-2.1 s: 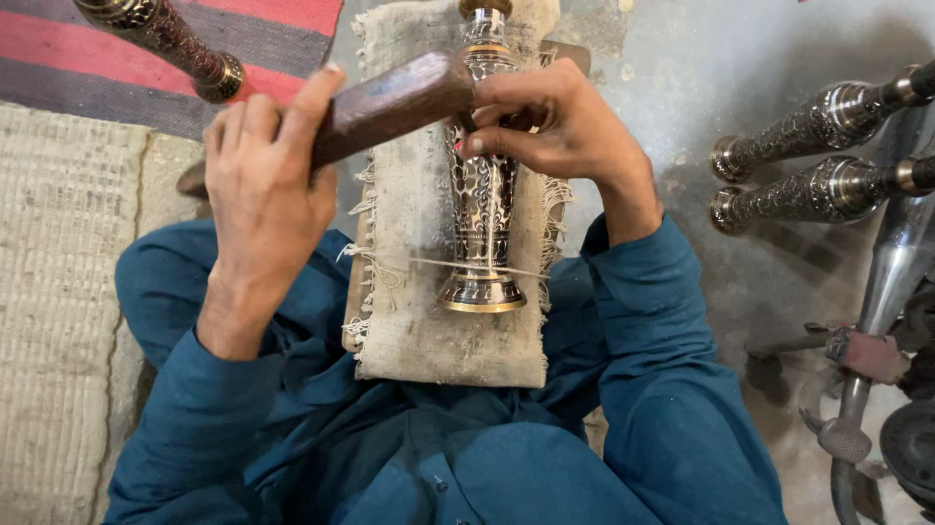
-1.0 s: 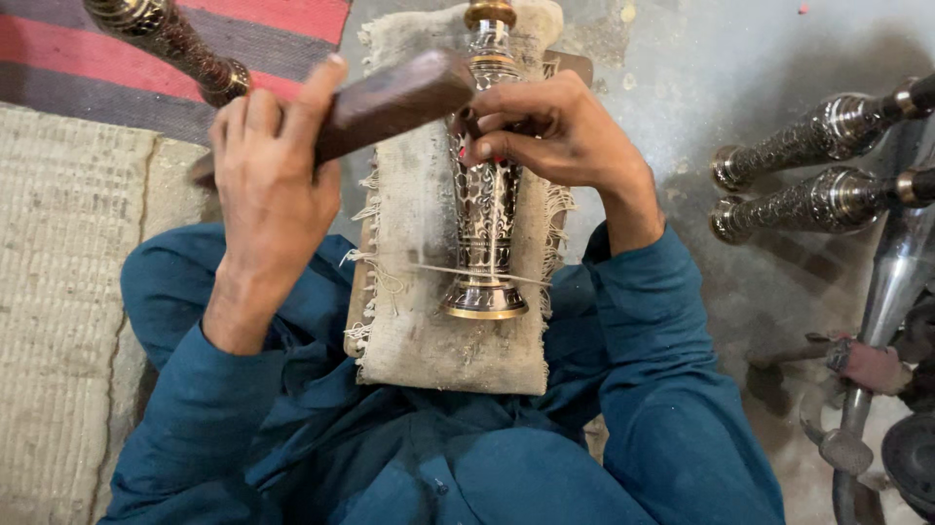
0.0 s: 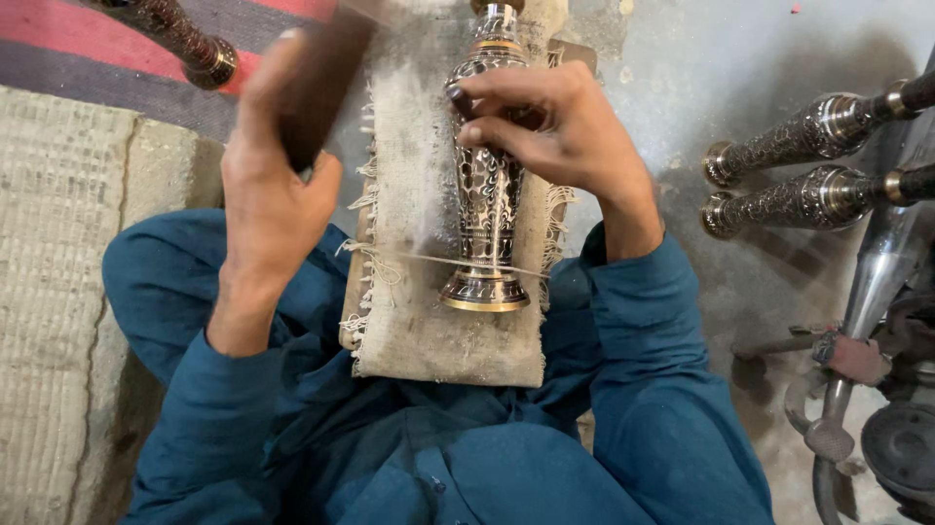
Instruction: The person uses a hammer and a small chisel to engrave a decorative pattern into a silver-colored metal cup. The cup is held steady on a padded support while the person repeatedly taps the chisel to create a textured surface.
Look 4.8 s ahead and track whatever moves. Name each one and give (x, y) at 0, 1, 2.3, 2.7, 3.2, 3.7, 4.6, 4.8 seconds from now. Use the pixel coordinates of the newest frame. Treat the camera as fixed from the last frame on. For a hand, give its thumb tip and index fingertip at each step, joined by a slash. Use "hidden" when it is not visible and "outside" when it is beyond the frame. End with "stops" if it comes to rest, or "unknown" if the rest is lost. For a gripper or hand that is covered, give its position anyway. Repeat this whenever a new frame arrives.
dark wooden mallet stick: (318, 95) (300, 119) (341, 104) (348, 105) (338, 97) (317, 71) (295, 75) (310, 80)
left hand: (325, 151)/(308, 58) (372, 190)/(331, 112) (312, 138)/(325, 61) (325, 142)/(337, 61) (318, 124)/(324, 45) (322, 128)/(313, 36) (332, 141)/(257, 43) (313, 141)/(302, 56)
right hand: (470, 131)/(462, 93) (474, 125)/(468, 83) (475, 132)/(466, 94) (471, 138)/(470, 110) (473, 134)/(468, 94) (475, 128)/(464, 86) (473, 113)/(463, 71) (464, 116)/(456, 72)

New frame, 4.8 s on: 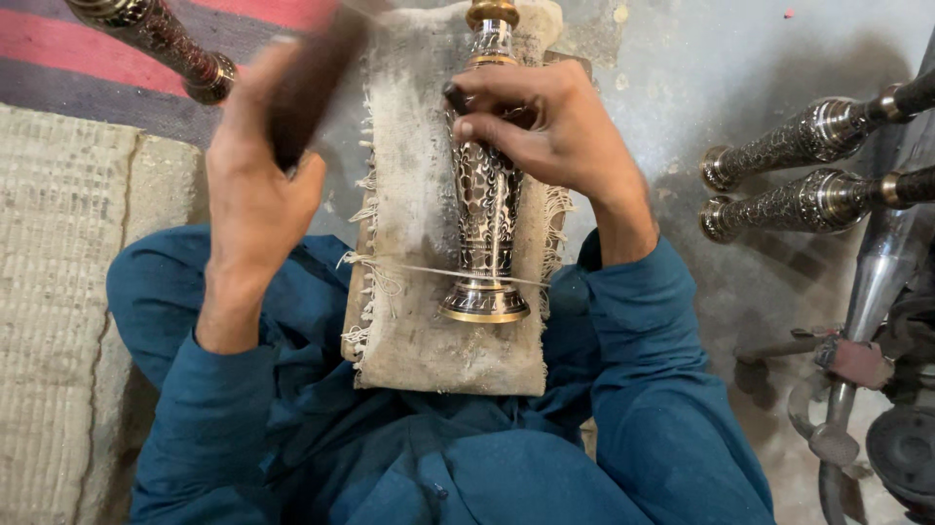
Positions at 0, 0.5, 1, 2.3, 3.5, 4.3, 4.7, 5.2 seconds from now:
dark wooden mallet stick: (310, 95) (281, 106) (322, 124) (295, 93) (324, 113) (322, 73) (323, 77) (314, 83)
small metal chisel: (459, 102) (446, 114) (462, 110) (476, 120) (466, 124) (469, 127) (468, 124) (458, 113)
left hand: (314, 154)/(301, 72) (313, 150)/(261, 68) (306, 168)/(293, 90) (319, 155)/(273, 54) (296, 158)/(324, 71) (315, 124)/(318, 26) (303, 121)/(316, 37) (314, 147)/(287, 49)
right hand: (462, 127)/(453, 85) (454, 138)/(442, 99) (476, 131)/(461, 104) (474, 144)/(467, 109) (468, 150)/(456, 115) (470, 148)/(456, 122) (469, 144)/(455, 110) (456, 137)/(449, 100)

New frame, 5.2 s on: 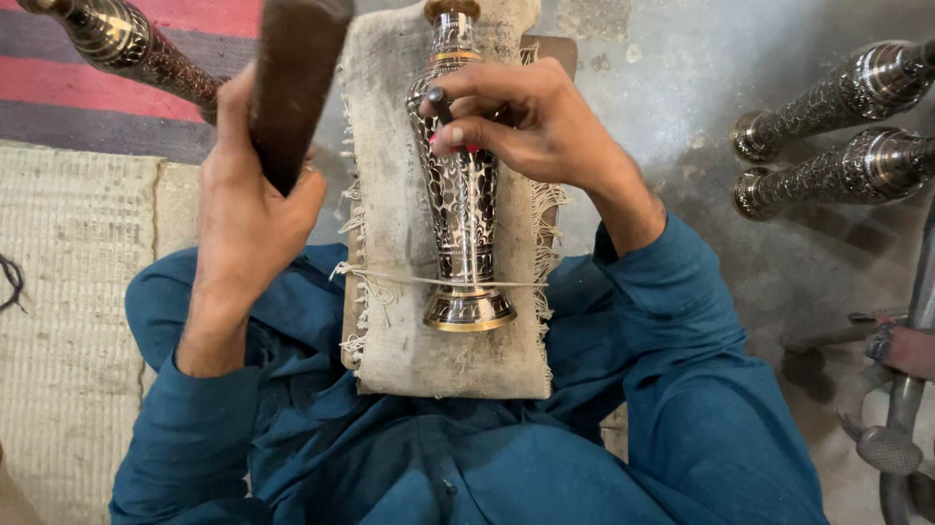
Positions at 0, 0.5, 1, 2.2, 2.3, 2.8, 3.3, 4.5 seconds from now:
dark wooden mallet stick: (292, 99) (295, 131) (274, 157) (319, 282) (319, 282) (335, 282) (348, 194) (293, 27)
small metal chisel: (443, 111) (430, 123) (581, 22) (629, 164) (631, 170) (540, 151) (534, 152) (524, 147)
engraved silver metal vase: (460, 187) (460, 187) (460, 187) (472, 170) (466, 175) (467, 185) stops
left hand: (306, 160)/(263, 68) (276, 166)/(265, 86) (309, 213)/(267, 158) (525, 319)/(541, 312) (519, 328)/(533, 323) (384, 274)/(367, 224) (366, 240)/(355, 194) (286, 25)/(354, 18)
right hand: (443, 136)/(432, 99) (443, 145)/(423, 103) (573, 34)/(565, 23) (622, 138)/(627, 125) (626, 148)/(639, 133) (523, 158)/(537, 132) (521, 157)/(543, 128) (518, 150)/(537, 122)

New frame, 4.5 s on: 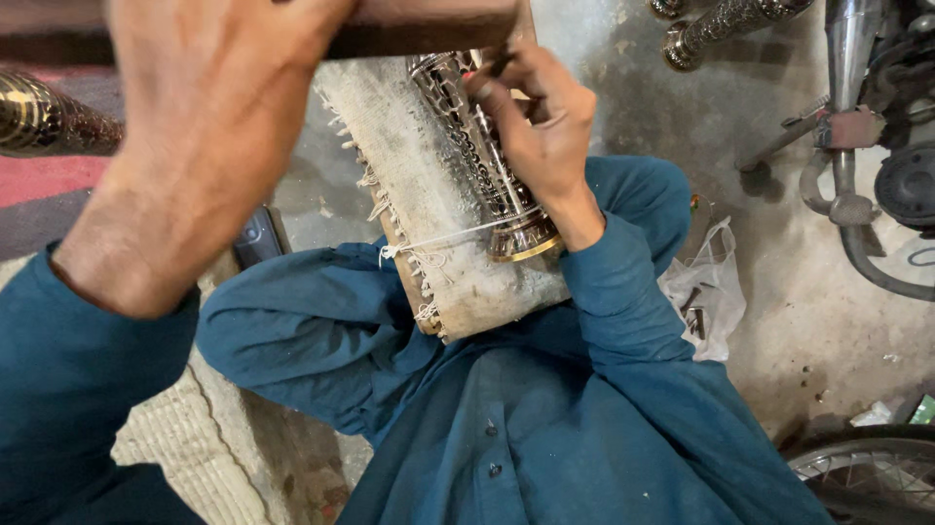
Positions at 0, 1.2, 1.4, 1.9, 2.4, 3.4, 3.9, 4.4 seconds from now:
dark wooden mallet stick: (278, 29) (334, 13) (354, 12) (309, 4) (292, 13) outside outside outside
small metal chisel: (488, 76) (490, 68) (490, 65) (487, 67) (492, 67) (485, 63) (490, 56) (489, 57)
left hand: (243, 31)/outside (269, 35)/(310, 7) (279, 54)/(291, 20) (265, 26)/(299, 0) (261, 27)/outside (290, 45)/(298, 14) (289, 46)/outside (267, 36)/(288, 7)

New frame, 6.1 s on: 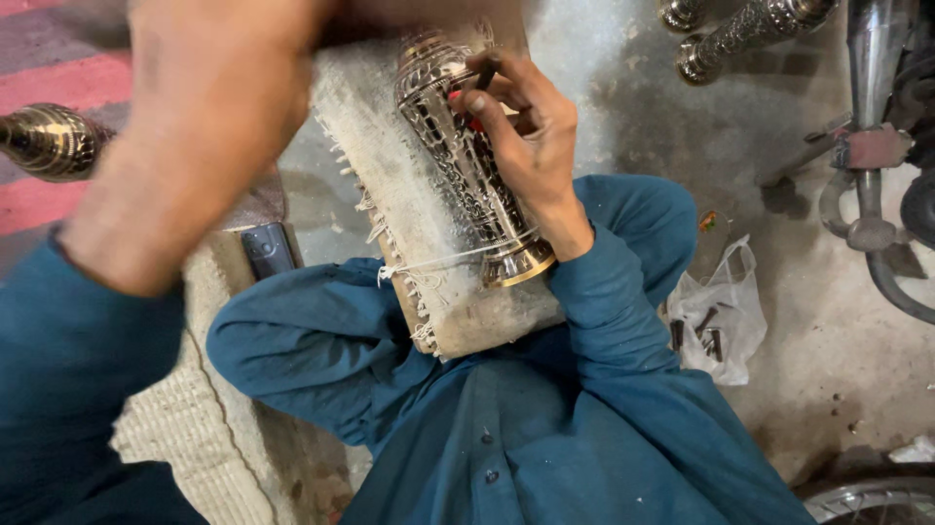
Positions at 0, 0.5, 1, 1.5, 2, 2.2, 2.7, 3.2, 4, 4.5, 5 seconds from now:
dark wooden mallet stick: hidden (330, 126) (324, 52) (255, 29) (286, 35) (297, 33) (276, 20) (293, 7) (272, 26) (336, 231) (363, 274)
small metal chisel: (482, 82) (483, 61) (478, 68) (483, 54) (473, 69) (471, 69) (472, 64) (470, 62) (471, 58) (567, 85) (569, 133)
right hand: (474, 99)/(480, 59) (475, 82)/(474, 36) (472, 85)/(473, 50) (472, 73)/(474, 35) (468, 80)/(472, 39) (467, 80)/(472, 39) (467, 82)/(471, 37) (465, 80)/(464, 40) (467, 78)/(465, 44) (568, 91)/(562, 69) (562, 142)/(564, 117)

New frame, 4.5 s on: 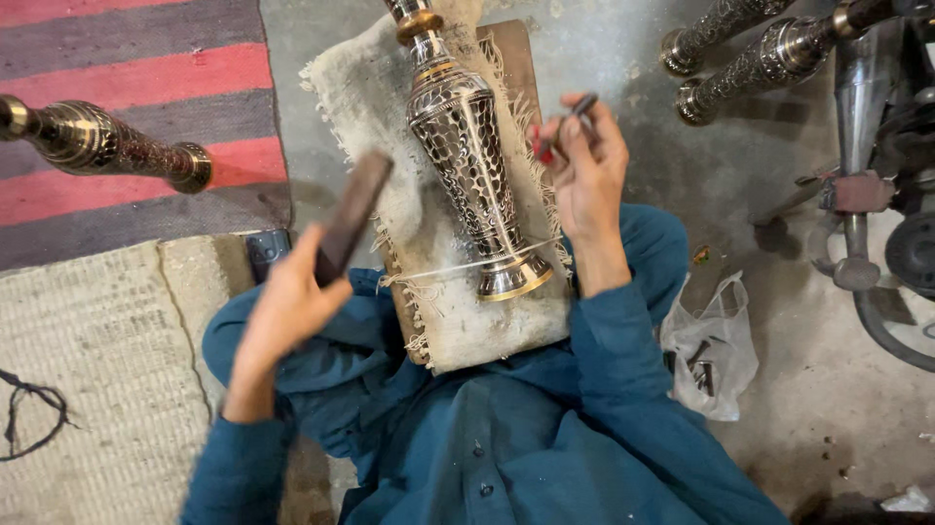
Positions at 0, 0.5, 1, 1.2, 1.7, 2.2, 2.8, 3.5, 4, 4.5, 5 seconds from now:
dark wooden mallet stick: (339, 241) (363, 283) (363, 283) (365, 281) (363, 249) (350, 207) (356, 200) (347, 192) (347, 181) (315, 160) (350, 171)
small metal chisel: (571, 117) (571, 161) (506, 105) (474, 123) (436, 137) (433, 145) (437, 137) stops
left hand: (344, 278)/(329, 240) (490, 302)/(501, 259) (491, 278)/(528, 235) (407, 269)/(380, 222) (396, 285)/(366, 243) (377, 240)/(320, 182) (353, 236)/(328, 163) (356, 221)/(320, 150) (336, 210)/(316, 142) (346, 196)/(286, 131) (347, 213)/(326, 143)
right hand: (571, 122)/(567, 101) (563, 169)/(566, 146) (507, 116)/(496, 89) (479, 145)/(460, 117) (452, 160)/(428, 126) (448, 161)/(423, 136) (449, 161)/(432, 137) (445, 158)/(429, 122) (445, 156)/(431, 127) (445, 152)/(426, 121) (446, 153)/(427, 120)

